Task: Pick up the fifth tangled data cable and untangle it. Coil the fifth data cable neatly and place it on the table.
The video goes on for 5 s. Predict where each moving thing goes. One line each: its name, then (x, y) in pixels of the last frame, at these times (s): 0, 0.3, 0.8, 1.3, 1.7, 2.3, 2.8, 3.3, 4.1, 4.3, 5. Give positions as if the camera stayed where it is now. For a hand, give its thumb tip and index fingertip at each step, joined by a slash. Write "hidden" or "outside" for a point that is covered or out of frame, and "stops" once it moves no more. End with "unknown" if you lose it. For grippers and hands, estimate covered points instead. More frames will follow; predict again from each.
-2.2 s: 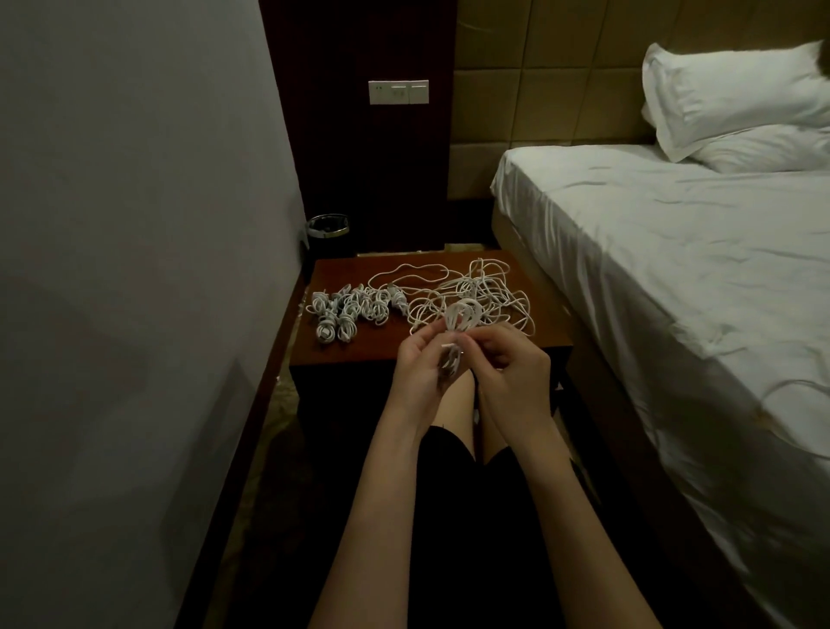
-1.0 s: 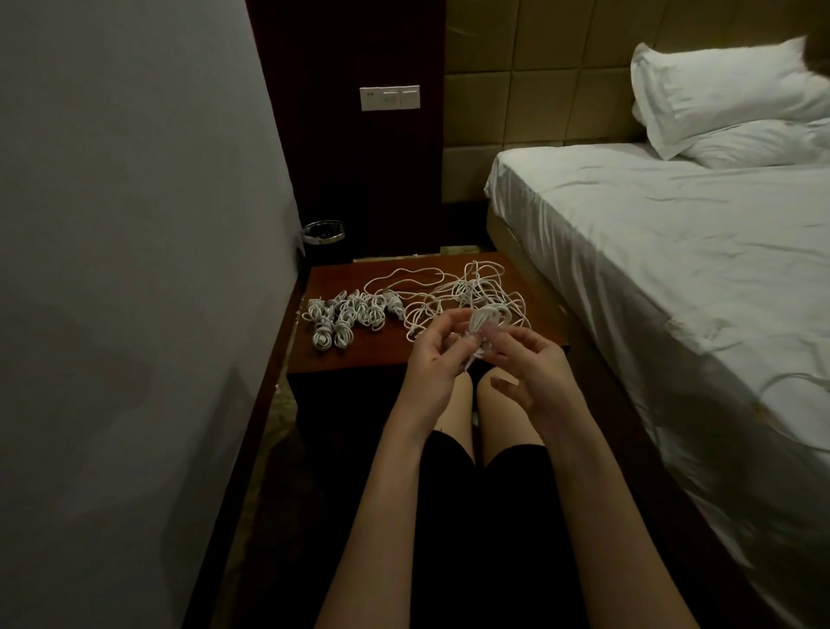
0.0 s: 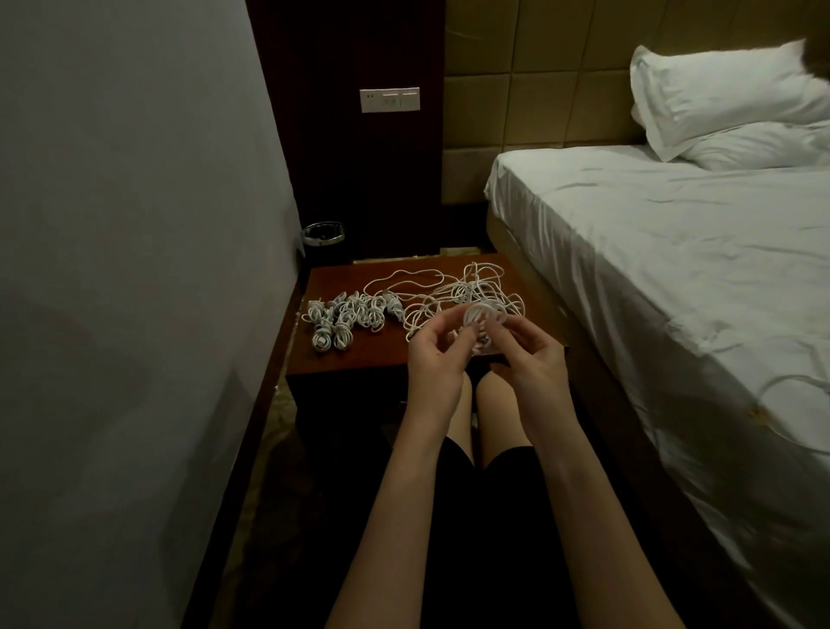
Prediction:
coiled white data cable: (481, 328) (492, 329) (487, 354) (475, 354) (491, 354) (479, 352) (400, 336) (368, 328) hidden hidden hidden
long tangled white data cable: hidden hidden hidden hidden hidden hidden hidden hidden (421, 322) (414, 277) (432, 194)
left hand: (478, 317)/(478, 302) (488, 329)/(494, 311) (482, 332)/(500, 327) (468, 328)/(491, 336) (477, 336)/(484, 333) (479, 348)/(464, 333) (401, 333)/(387, 331) (367, 333)/(358, 328) (388, 302)/(382, 291) (409, 282)/(407, 266) (429, 181)/(441, 188)
right hand: (485, 319)/(480, 315) (487, 324)/(491, 324) (489, 329)/(486, 325) (482, 332)/(475, 328) (502, 326)/(499, 324) (485, 323)/(493, 311) (405, 339)/(409, 325) (368, 338)/(377, 329) (411, 313)/(407, 315) (397, 254)/(395, 257) (441, 164)/(441, 153)

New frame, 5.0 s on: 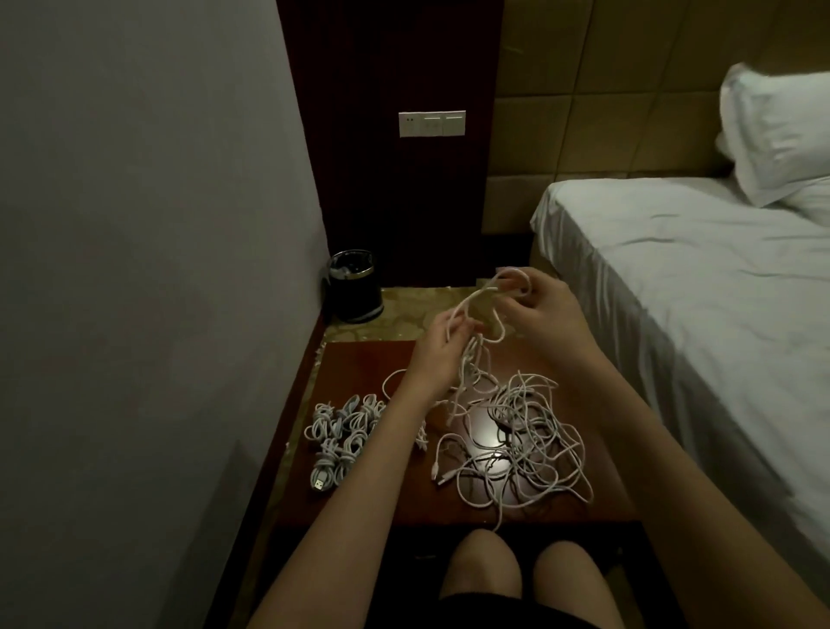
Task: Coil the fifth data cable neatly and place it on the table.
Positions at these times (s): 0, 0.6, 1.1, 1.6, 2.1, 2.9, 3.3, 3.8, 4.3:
long tangled white data cable: (475, 335) (450, 329) (434, 306) (429, 310) (421, 352) (487, 508) (498, 617) outside outside
left hand: (471, 317)/(487, 322) (412, 278)/(430, 296) (383, 229)/(406, 244) (382, 254)/(406, 270) (434, 341)/(449, 343) (456, 527)/(469, 553) (554, 581)/(539, 496) (492, 581)/(520, 557) (514, 603)/outside
right hand: (490, 299)/(491, 280) (480, 323)/(475, 337) (486, 306)/(498, 282) (474, 278)/(460, 297) (484, 317)/(462, 332) (578, 425)/(535, 440) (584, 497)/(536, 533) (594, 553)/(548, 569) (552, 581)/(504, 572)

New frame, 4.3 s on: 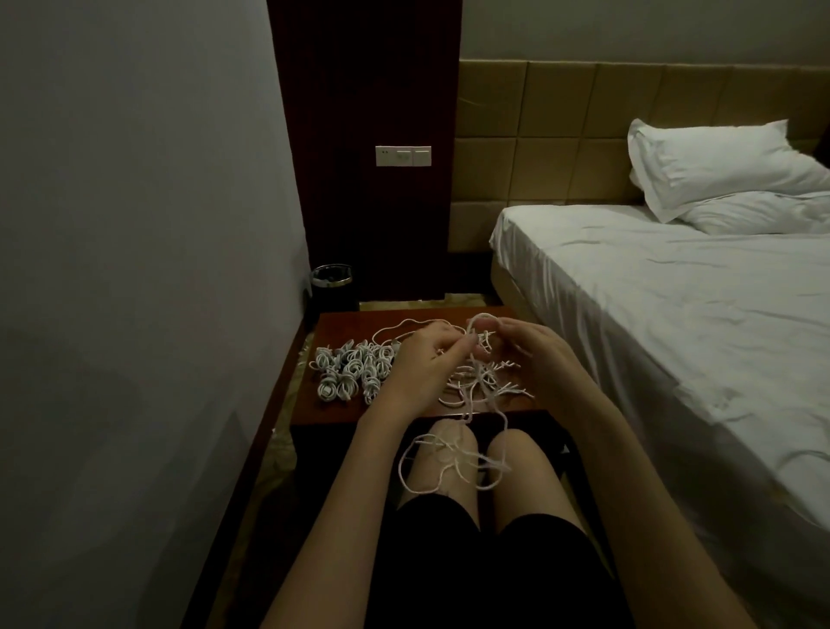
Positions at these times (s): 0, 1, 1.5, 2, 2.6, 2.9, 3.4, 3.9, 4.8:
long tangled white data cable: (460, 428) (481, 444) (483, 447) (506, 457) (510, 450) (488, 422) (460, 411) (512, 426) (504, 461)
left hand: (475, 334)/(488, 355) (484, 358)/(499, 364) (458, 370)/(477, 373) (473, 437)/(494, 432) (471, 415)/(491, 412) (445, 395)/(458, 398) (445, 405)/(461, 396) (446, 378)/(474, 379) (458, 393)/(481, 416)
right hand: (496, 324)/(469, 323) (490, 389)/(466, 395) (531, 389)/(517, 402) (555, 381)/(541, 375) (553, 384)/(535, 369) (552, 404)/(540, 382) (486, 425)/(482, 422) (582, 382)/(572, 379) (552, 375)/(537, 381)

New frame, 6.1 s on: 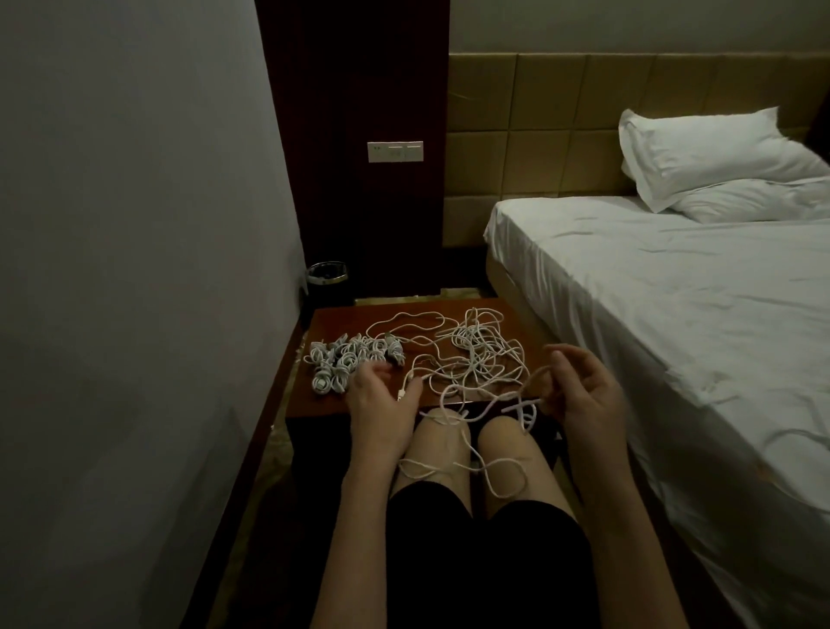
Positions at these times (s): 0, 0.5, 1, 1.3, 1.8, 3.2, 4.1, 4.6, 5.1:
long tangled white data cable: (480, 434) (461, 403) (471, 442) (460, 473) (458, 461) (489, 471) (490, 491) (463, 452) (458, 454)
left hand: (417, 373)/(391, 363) (451, 361)/(465, 349) (460, 359)/(460, 391) (492, 333)/(496, 330) (433, 333)/(448, 373) (464, 367)/(490, 402) (476, 363)/(499, 395) (393, 346)/(419, 366) (413, 346)/(426, 383)
right hand: (552, 356)/(539, 349) (576, 339)/(571, 327) (567, 337)/(554, 335) (529, 349)/(517, 353) (462, 398)/(454, 393) (493, 401)/(486, 395) (480, 384)/(482, 380) (457, 412)/(457, 424) (443, 444)/(433, 445)

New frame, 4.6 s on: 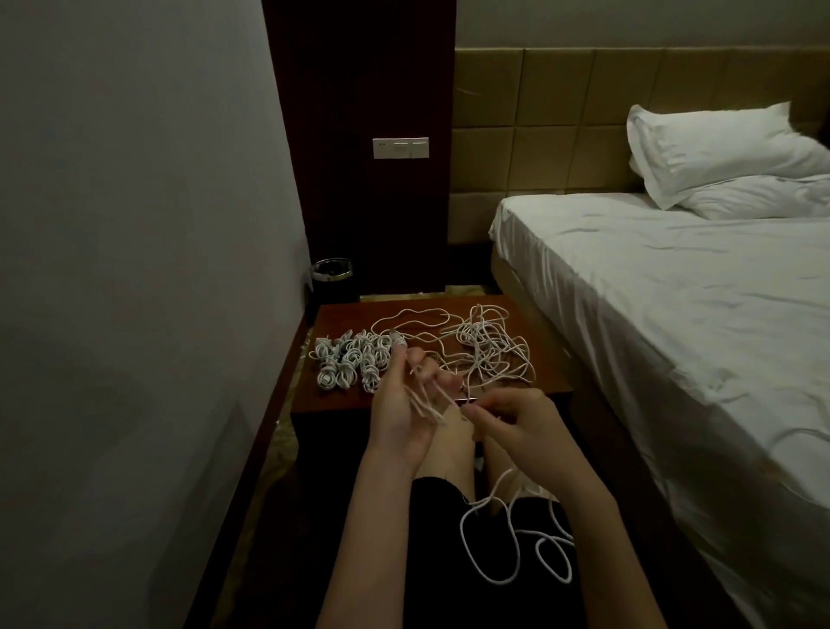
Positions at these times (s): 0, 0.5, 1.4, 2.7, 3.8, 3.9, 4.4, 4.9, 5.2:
long tangled white data cable: (467, 447) (462, 450) (481, 451) (436, 433) (441, 458) (443, 451) (474, 438) (460, 405) (460, 408)
left hand: (398, 341)/(424, 362) (418, 341)/(431, 378) (502, 375)/(517, 403) (393, 332)/(414, 359) (395, 324)/(420, 359) (416, 331)/(436, 366) (484, 361)/(492, 405) (494, 411)/(488, 398) (484, 387)/(521, 415)
right hand: (462, 407)/(461, 419) (447, 439)/(437, 440) (484, 389)/(476, 388) (452, 411)/(444, 399) (439, 466)/(435, 463) (430, 449)/(426, 450) (454, 424)/(464, 411) (501, 388)/(496, 383) (532, 370)/(526, 360)

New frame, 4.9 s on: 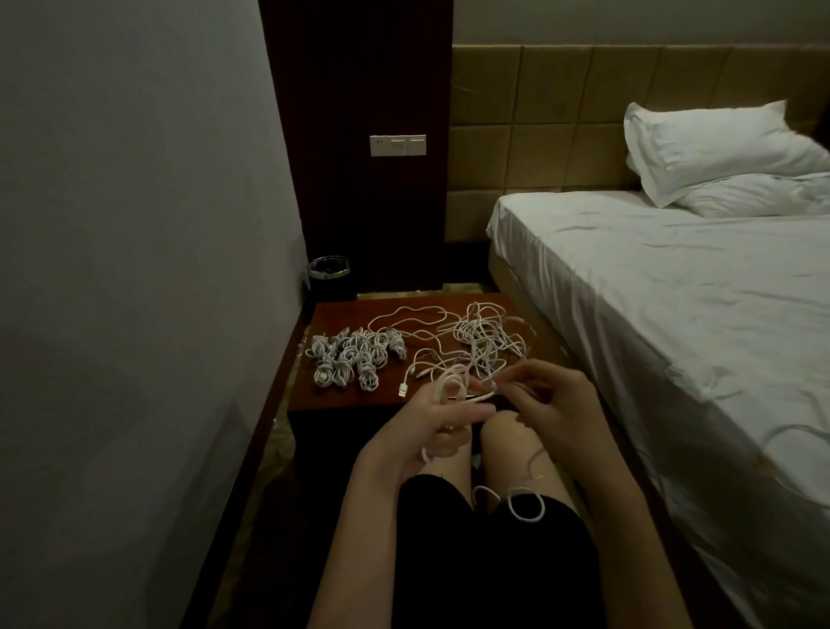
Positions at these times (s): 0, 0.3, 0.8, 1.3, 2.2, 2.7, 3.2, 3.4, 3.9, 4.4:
long tangled white data cable: (456, 402) (456, 406) (453, 405) (452, 401) (432, 401) (421, 416) (408, 409) (421, 416) (460, 427) (461, 417)
left hand: (490, 408)/(485, 395) (480, 385)/(517, 413) (464, 356)/(509, 404) (446, 350)/(491, 367) (411, 348)/(436, 383) (391, 348)/(410, 381) (371, 343)/(394, 374) (397, 343)/(415, 379) (459, 356)/(476, 400) (489, 371)/(476, 416)
right hand: (497, 386)/(492, 380) (528, 367)/(522, 357) (480, 372)/(468, 361) (491, 372)/(487, 386) (461, 413)/(455, 422) (476, 436)/(473, 438) (476, 419)/(464, 417) (458, 437)/(453, 443) (451, 419)/(446, 415) (516, 362)/(510, 351)

